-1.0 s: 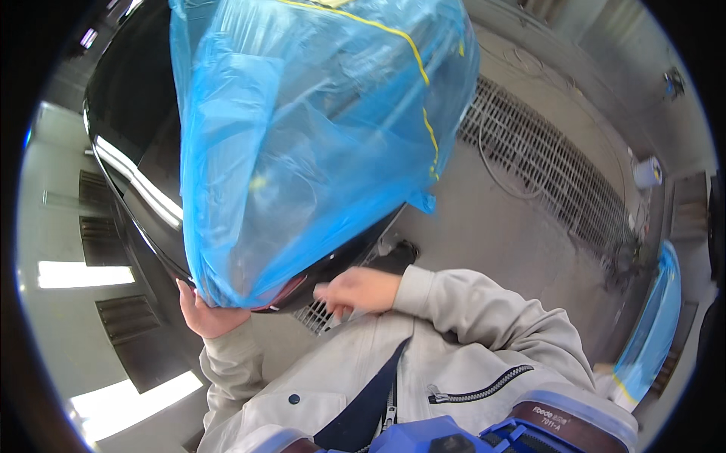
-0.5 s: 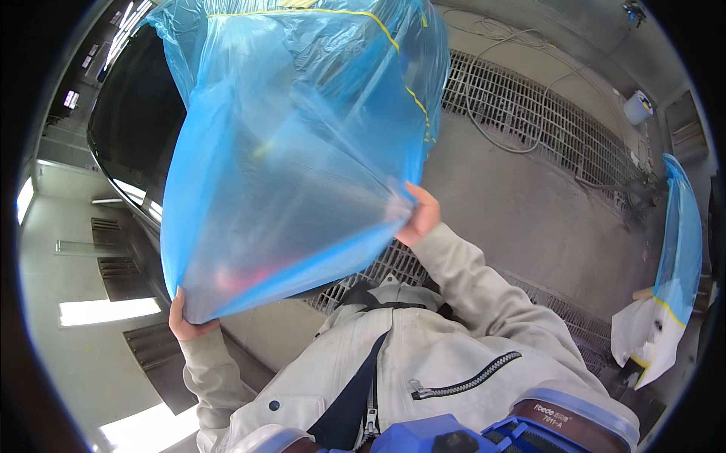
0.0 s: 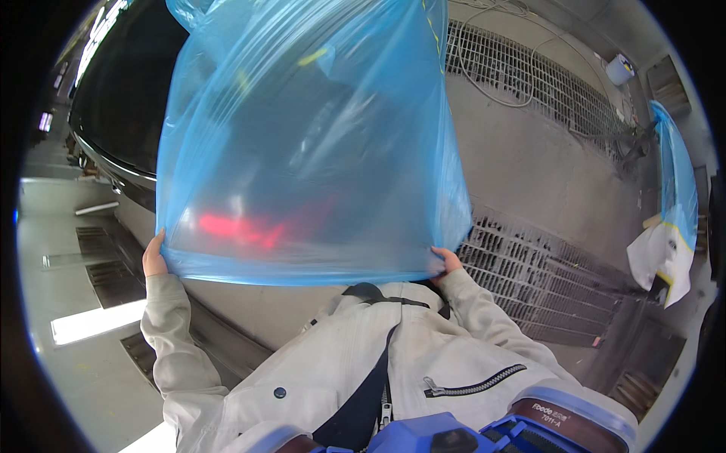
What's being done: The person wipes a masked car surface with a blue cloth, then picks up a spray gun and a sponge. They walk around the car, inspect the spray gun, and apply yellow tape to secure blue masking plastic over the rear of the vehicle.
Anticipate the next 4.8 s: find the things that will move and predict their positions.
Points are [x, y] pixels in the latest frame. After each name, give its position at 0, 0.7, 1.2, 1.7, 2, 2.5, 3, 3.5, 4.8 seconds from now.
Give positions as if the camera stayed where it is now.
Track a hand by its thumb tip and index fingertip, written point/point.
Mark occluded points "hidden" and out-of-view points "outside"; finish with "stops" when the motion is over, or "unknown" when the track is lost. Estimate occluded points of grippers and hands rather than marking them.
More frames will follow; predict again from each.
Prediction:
blue plastic masking sheet: [312, 159] [298, 221] [288, 310] [260, 279] [271, 219] [207, 446] stops
left hand: [161, 233]/[170, 231] [150, 236]/[152, 231] [60, 208]/[68, 184] [119, 219]/[120, 203] [109, 200]/[109, 184] [109, 207]/[97, 195] [170, 163]/[162, 145] [264, 248]/[272, 236] outside
right hand: [433, 246]/[426, 247] [419, 308]/[417, 311] [493, 300]/[490, 295] [413, 297]/[413, 300] [359, 262]/[358, 265] [320, 282]/[325, 284] [329, 355]/[329, 356] outside outside

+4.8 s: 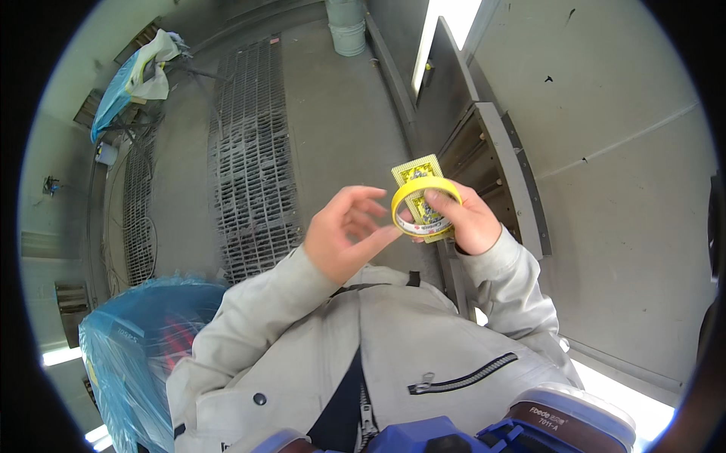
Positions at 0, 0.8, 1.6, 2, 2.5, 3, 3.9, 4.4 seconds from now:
blue plastic masking sheet: [142, 351] [142, 351] [142, 351] [142, 351] [142, 351] [142, 351] [186, 404] [198, 397]
yellow masking tape roll: [427, 206] [398, 209] [333, 296] [325, 317] [285, 348] [225, 386] [203, 335] [221, 342]
left hand: [383, 230]/[377, 204] [359, 185]/[368, 214] [317, 323]/[307, 316] [309, 342]/[302, 339] [265, 375]/[262, 374] [223, 403]/[223, 404] [243, 432]/[251, 430] [253, 410]/[263, 407]
right hand: [431, 189]/[409, 190] [460, 214]/[454, 187] [293, 284]/[315, 295] [286, 314]/[309, 319] [253, 343]/[269, 348] [219, 397]/[208, 394] [196, 343]/[196, 342] [213, 350]/[209, 350]

